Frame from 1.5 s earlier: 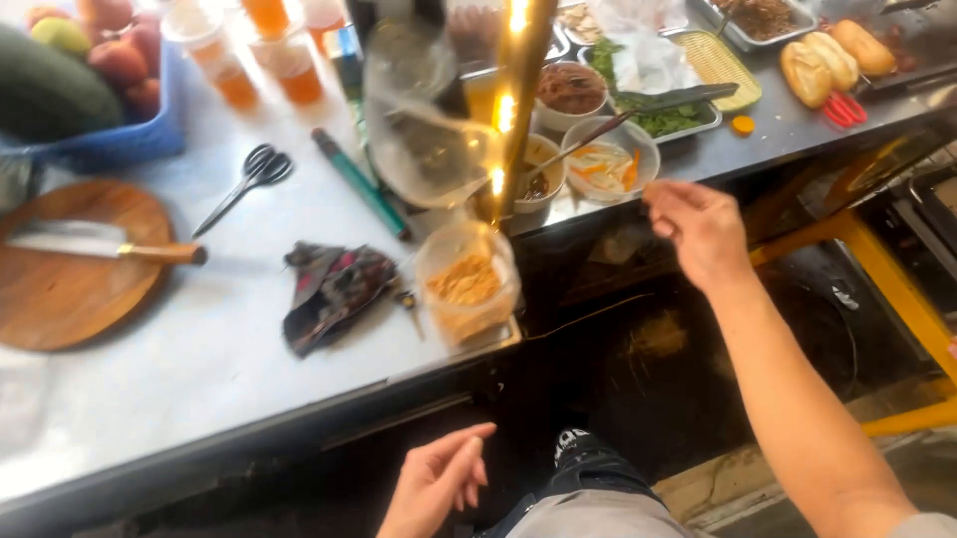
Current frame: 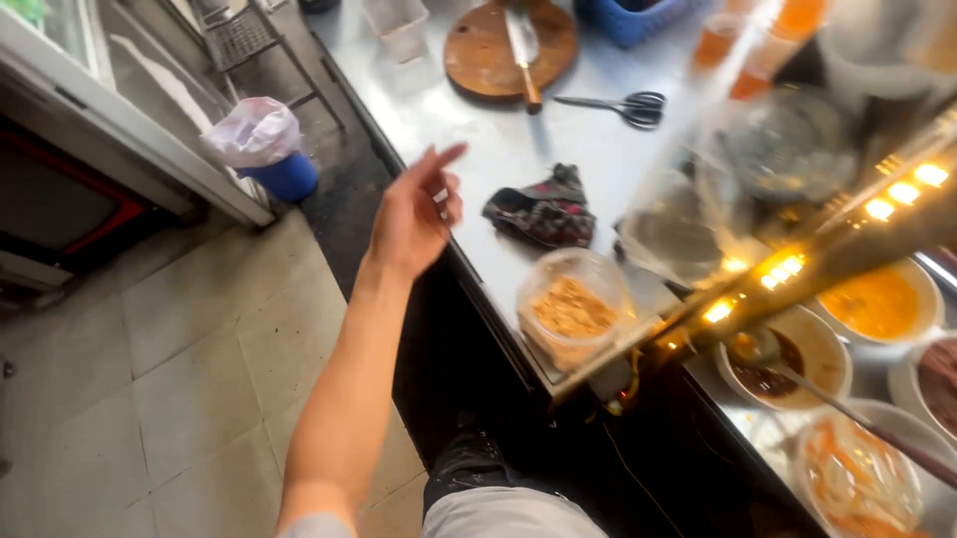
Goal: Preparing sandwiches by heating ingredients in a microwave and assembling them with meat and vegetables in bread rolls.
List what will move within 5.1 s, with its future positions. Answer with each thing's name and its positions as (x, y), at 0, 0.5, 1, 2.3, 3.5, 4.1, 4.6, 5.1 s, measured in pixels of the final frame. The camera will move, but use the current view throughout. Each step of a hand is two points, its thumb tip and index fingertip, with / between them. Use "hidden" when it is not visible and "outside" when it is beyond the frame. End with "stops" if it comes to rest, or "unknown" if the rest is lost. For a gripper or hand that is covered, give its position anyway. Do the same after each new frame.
clear rectangular plastic container: (398, 25) (398, 25) (404, 34) outside outside outside outside outside
left hand: (432, 151)/(459, 144) (358, 22)/(361, 29) (365, 17)/(372, 20) outside outside/(918, 457) outside/(951, 341) outside outside

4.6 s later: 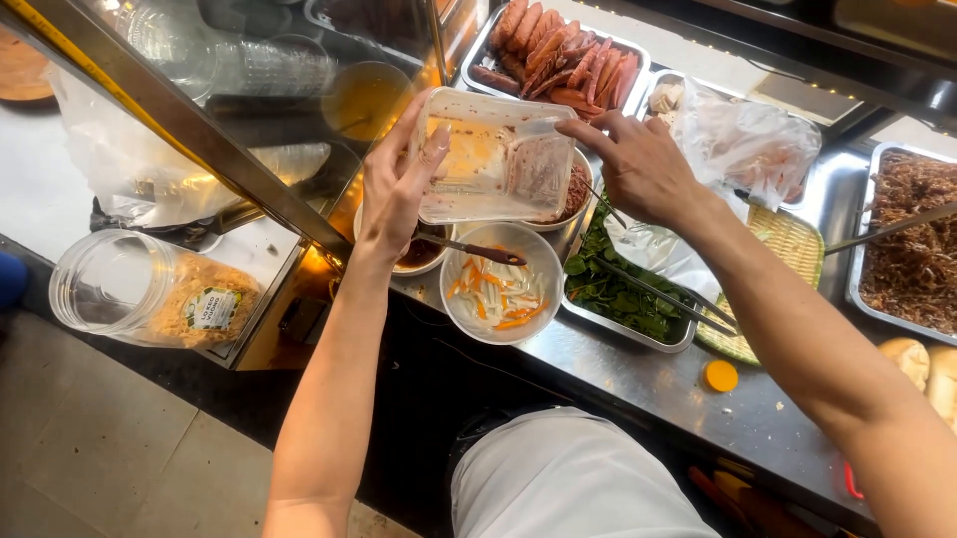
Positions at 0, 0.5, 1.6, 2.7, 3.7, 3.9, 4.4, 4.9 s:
clear rectangular plastic container: (493, 157) (477, 140) (467, 112) (454, 128) (489, 150) (491, 167) (450, 168) (446, 176)
left hand: (446, 135)/(428, 83) (424, 116)/(401, 66) (435, 116)/(384, 76) (414, 163)/(358, 126) (494, 234)/(429, 178) (490, 234)/(431, 174) (416, 198)/(353, 159) (387, 191)/(358, 163)
right hand: (603, 141)/(562, 124) (597, 191)/(549, 148) (551, 201)/(544, 164) (600, 169)/(533, 173) (603, 139)/(531, 142) (619, 135)/(545, 134) (562, 230)/(581, 184) (563, 243)/(580, 199)

